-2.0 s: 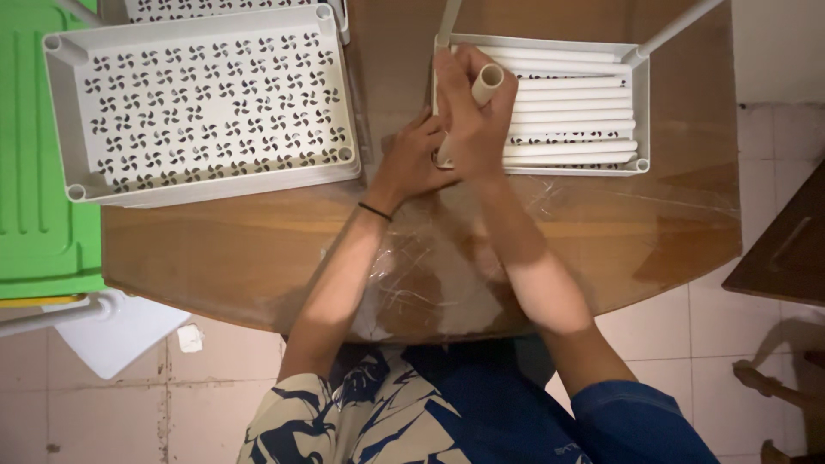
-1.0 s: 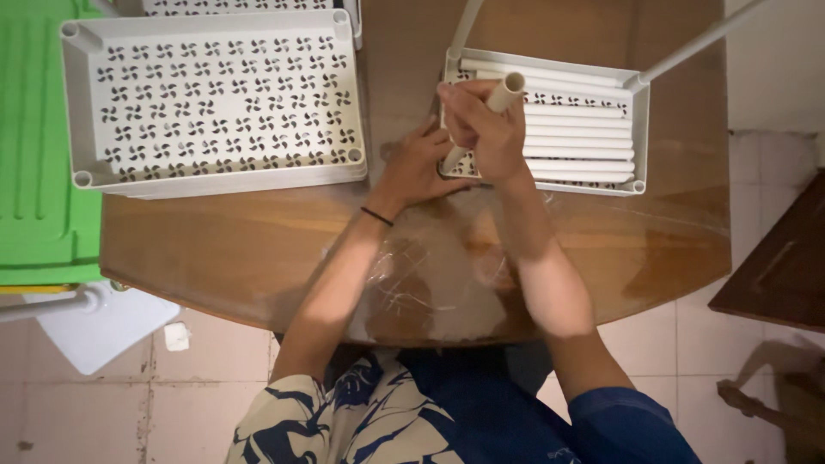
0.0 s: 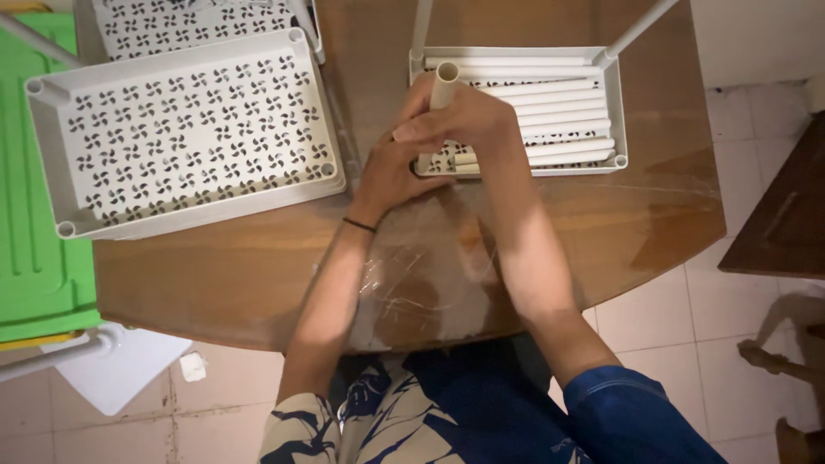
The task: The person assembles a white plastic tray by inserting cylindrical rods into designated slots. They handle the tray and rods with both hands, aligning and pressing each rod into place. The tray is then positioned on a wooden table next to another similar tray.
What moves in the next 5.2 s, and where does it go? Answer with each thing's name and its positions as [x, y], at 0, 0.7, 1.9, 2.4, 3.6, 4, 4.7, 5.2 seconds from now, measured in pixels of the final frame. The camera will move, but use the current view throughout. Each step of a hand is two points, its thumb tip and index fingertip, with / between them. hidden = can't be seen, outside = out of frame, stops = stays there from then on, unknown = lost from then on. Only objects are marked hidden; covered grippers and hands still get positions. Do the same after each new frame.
white perforated tray holding loose rods: [518, 112] [516, 106] [492, 92] [486, 105] [467, 94] [474, 90] [473, 87] [462, 89]
white plastic rod: [434, 116] [449, 122] [385, 78] [363, 79] [340, 63] [362, 52] hidden hidden
white plastic rod: [539, 160] [539, 160] [499, 144] [465, 142] [652, 135] [629, 145] [517, 148] [497, 143]
left hand: [449, 179]/[439, 141] [448, 175]/[435, 142] [458, 170]/[459, 143] [448, 167]/[440, 159] [550, 204]/[548, 165] [534, 201]/[516, 181] [459, 191]/[457, 178] [460, 196]/[457, 183]
right hand: [397, 130]/[413, 145] [416, 81]/[418, 107] [520, 139]/[523, 129] [485, 162]/[494, 143] [578, 159]/[597, 158] [559, 171]/[575, 162] [484, 167]/[484, 121] [499, 141]/[498, 113]

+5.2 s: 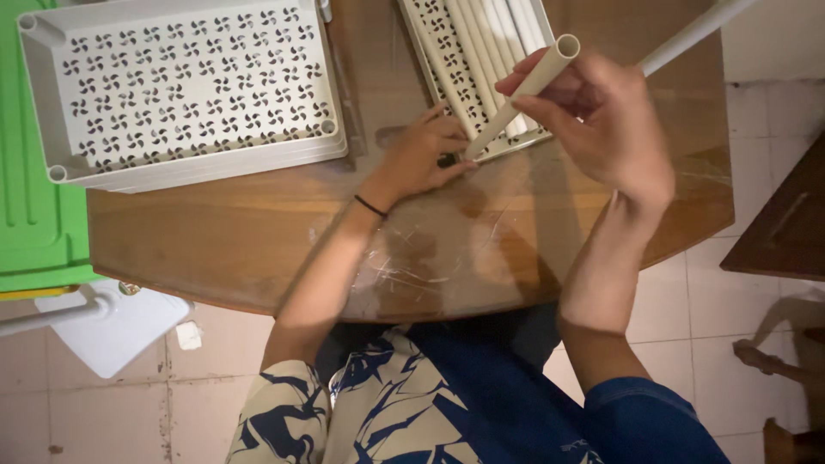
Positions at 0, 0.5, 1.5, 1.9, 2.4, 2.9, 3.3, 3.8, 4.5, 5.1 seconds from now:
white perforated tray holding loose rods: [482, 54] [481, 54] [496, 59] [533, 63] [531, 67] [528, 67] [501, 65] [481, 54] [471, 43] [478, 46]
white plastic rod: [521, 98] [514, 105] [513, 101] [520, 103] [511, 104] [526, 107] [538, 118] [538, 108] [532, 112] [527, 116]
left hand: [472, 168]/[470, 154] [482, 162]/[480, 123] [483, 155]/[483, 138] [494, 159]/[493, 110] [468, 166]/[476, 130] [474, 168]/[474, 146] [482, 171]/[475, 149] [491, 167]/[486, 136] [478, 170]/[467, 150] [474, 170]/[482, 147]
right hand: [521, 99]/[523, 68] [501, 108]/[517, 77] [501, 116]/[506, 93] [502, 111]/[515, 88] [502, 126]/[496, 93] [514, 128]/[504, 101] [523, 133]/[517, 111] [514, 123]/[517, 103] [603, 71]/[555, 120] [597, 91]/[537, 129]

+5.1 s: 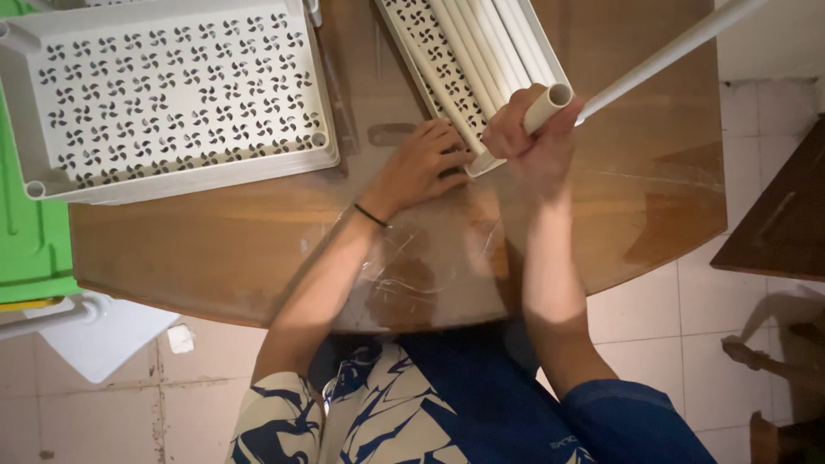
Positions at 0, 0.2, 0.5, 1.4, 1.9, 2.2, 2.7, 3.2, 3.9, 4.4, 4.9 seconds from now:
white perforated tray holding loose rods: [469, 57] [471, 58] [469, 60] [466, 58] [467, 62] [453, 60] [466, 55] stops
right hand: [588, 109]/[529, 143] [591, 115]/[528, 136] [599, 115]/[531, 128] [602, 108]/[543, 140] [578, 125]/[527, 130] [598, 126]/[511, 76] [579, 125]/[532, 159] [554, 135]/[513, 146] [576, 117]/[533, 144] [557, 128]/[516, 152] [570, 131]/[526, 156]

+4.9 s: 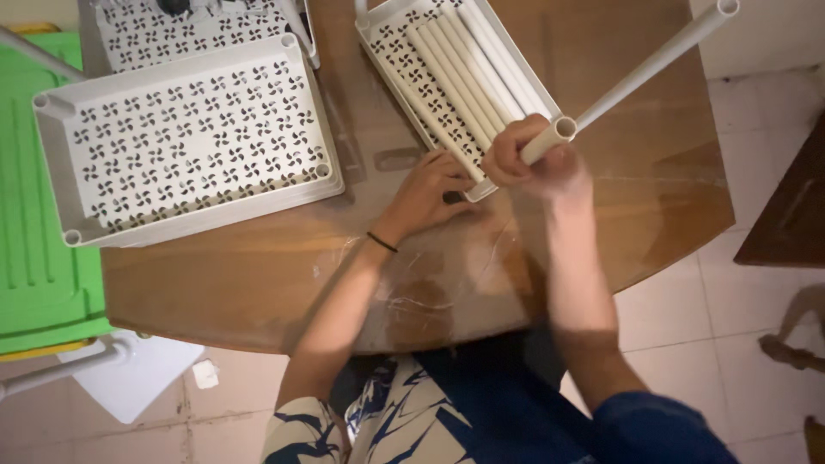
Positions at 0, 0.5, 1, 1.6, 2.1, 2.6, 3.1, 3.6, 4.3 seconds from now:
left hand: [474, 210]/[474, 186] [472, 209]/[475, 187] [467, 214]/[474, 188] [467, 212]/[471, 187] [471, 214]/[474, 194] [473, 216]/[473, 194] [476, 213]/[474, 191] [474, 215]/[472, 191] [471, 223]/[470, 204]
right hand: [561, 145]/[526, 171] [545, 151]/[540, 153] [506, 120]/[524, 169] [564, 137]/[508, 145] [558, 145]/[540, 123] [536, 134]/[572, 120] [536, 137]/[566, 125] [578, 144]/[533, 177] [569, 164]/[525, 187]

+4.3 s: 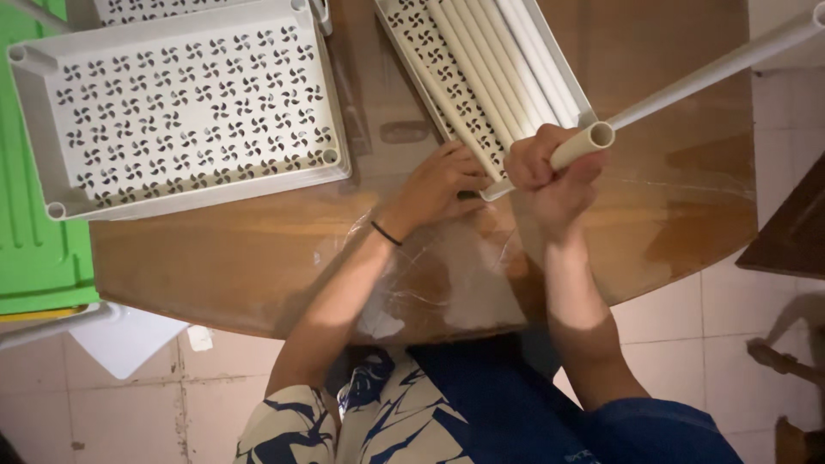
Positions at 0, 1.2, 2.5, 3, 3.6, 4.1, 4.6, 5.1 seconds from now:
white plastic rod: [547, 164] [536, 163] [534, 166] [533, 155] stops
right hand: [608, 164]/[550, 181] [606, 148]/[549, 177] [610, 147]/[508, 109] [601, 138]/[547, 167] [574, 155]/[539, 162] [597, 154]/[526, 151] [593, 137]/[549, 164] [586, 153]/[535, 168]

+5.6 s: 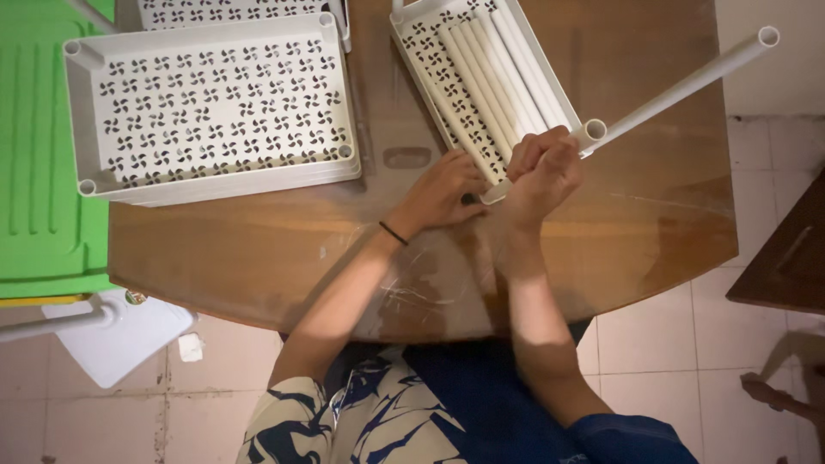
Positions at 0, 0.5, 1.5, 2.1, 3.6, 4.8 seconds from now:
right hand: [575, 145]/[538, 162] [593, 158]/[528, 161] [575, 165]/[540, 178] [578, 162]/[517, 155] [575, 169]/[520, 165] [552, 155]/[525, 178]

